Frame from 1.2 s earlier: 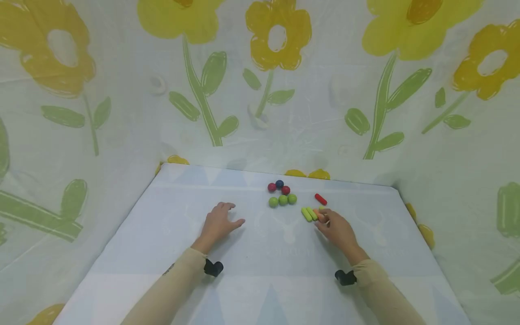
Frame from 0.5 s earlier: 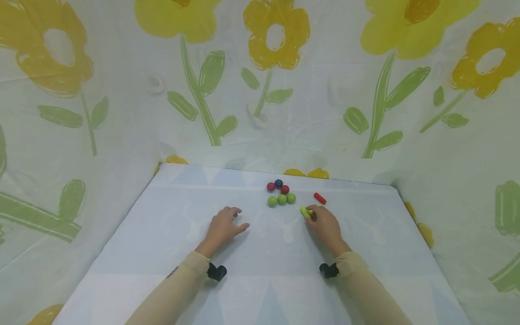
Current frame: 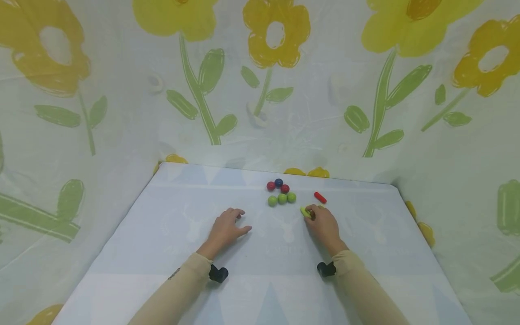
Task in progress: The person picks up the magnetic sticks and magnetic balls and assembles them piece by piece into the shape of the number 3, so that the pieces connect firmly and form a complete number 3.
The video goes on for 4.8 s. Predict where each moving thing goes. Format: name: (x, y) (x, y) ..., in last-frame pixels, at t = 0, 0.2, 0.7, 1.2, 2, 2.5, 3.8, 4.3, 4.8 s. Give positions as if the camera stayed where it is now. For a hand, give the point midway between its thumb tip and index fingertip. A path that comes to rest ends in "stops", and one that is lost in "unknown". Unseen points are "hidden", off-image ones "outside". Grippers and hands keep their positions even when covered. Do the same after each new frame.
yellow-green magnetic stick: (305, 212) (304, 213) (302, 218) (298, 225) (289, 234) (284, 237) (273, 241) stops
left hand: (245, 222) (246, 223) (249, 225) (252, 228) (260, 234) (264, 237) (268, 241) stops
right hand: (306, 216) (305, 218) (304, 221) (300, 227) (292, 237) (285, 240) (274, 243) (276, 243) (280, 232)

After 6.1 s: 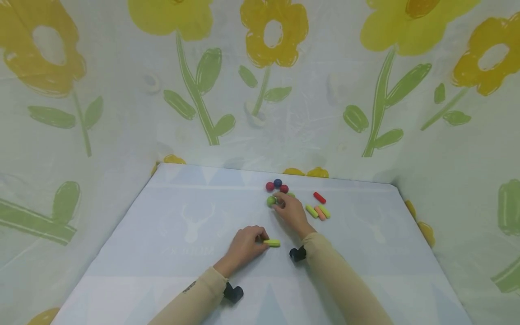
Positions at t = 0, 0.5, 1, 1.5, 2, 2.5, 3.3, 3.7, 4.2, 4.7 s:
green magnetic ball: (271, 201) (271, 201) (272, 205) (276, 213) (281, 221) (285, 231) (287, 240) stops
right hand: (272, 202) (269, 202) (271, 206) (275, 214) (280, 223) (284, 232) (286, 242) stops

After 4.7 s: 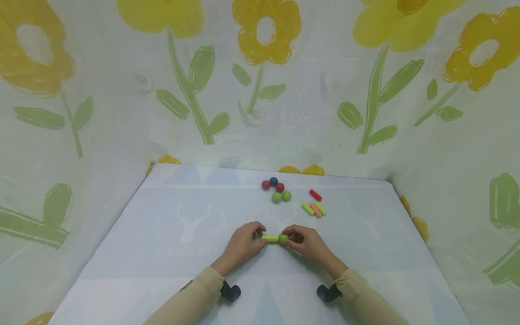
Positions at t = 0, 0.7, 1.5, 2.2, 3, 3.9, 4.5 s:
left hand: (264, 238) (263, 230) (264, 226) (269, 218) (268, 211) (270, 201) (274, 197)

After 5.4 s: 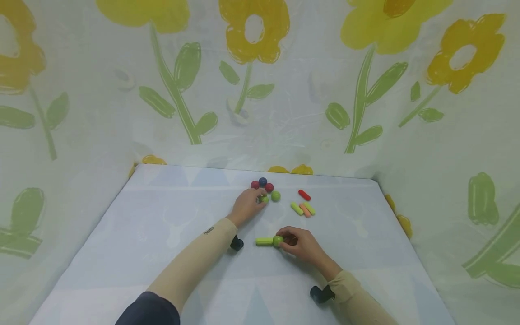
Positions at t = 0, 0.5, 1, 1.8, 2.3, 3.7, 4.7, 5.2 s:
green magnetic ball: (264, 200) (260, 205) (257, 214) (253, 228) (252, 235) hidden hidden hidden
left hand: (265, 201) (260, 207) (257, 215) (254, 229) (252, 235) (271, 237) (277, 238) (277, 239)
right hand: (276, 242) (276, 241) (277, 241) (278, 240) (277, 240) (279, 239) (290, 222) (296, 210)

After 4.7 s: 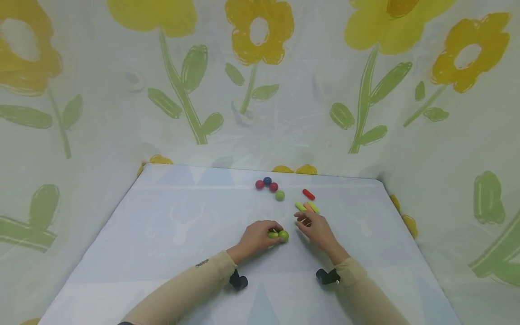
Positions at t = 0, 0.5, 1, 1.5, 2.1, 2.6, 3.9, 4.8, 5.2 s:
yellow-green magnetic stick: (300, 207) (299, 206) (299, 207) (295, 215) (292, 224) (288, 221) (283, 223) stops
right hand: (294, 221) (301, 210) (299, 209) (294, 217) (291, 224) (287, 220) (281, 221) (287, 207) (283, 199)

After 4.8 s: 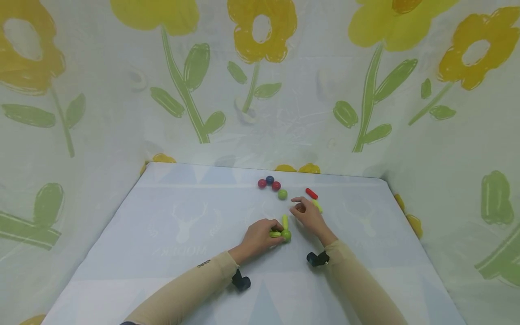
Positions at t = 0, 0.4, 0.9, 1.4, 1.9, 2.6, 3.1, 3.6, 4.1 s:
green magnetic ball: (282, 194) (282, 194) (282, 194) (282, 200) (284, 208) stops
right hand: (290, 206) (286, 198) (281, 197) (281, 201) (283, 208) (284, 211) (283, 211) (288, 210) (305, 206)

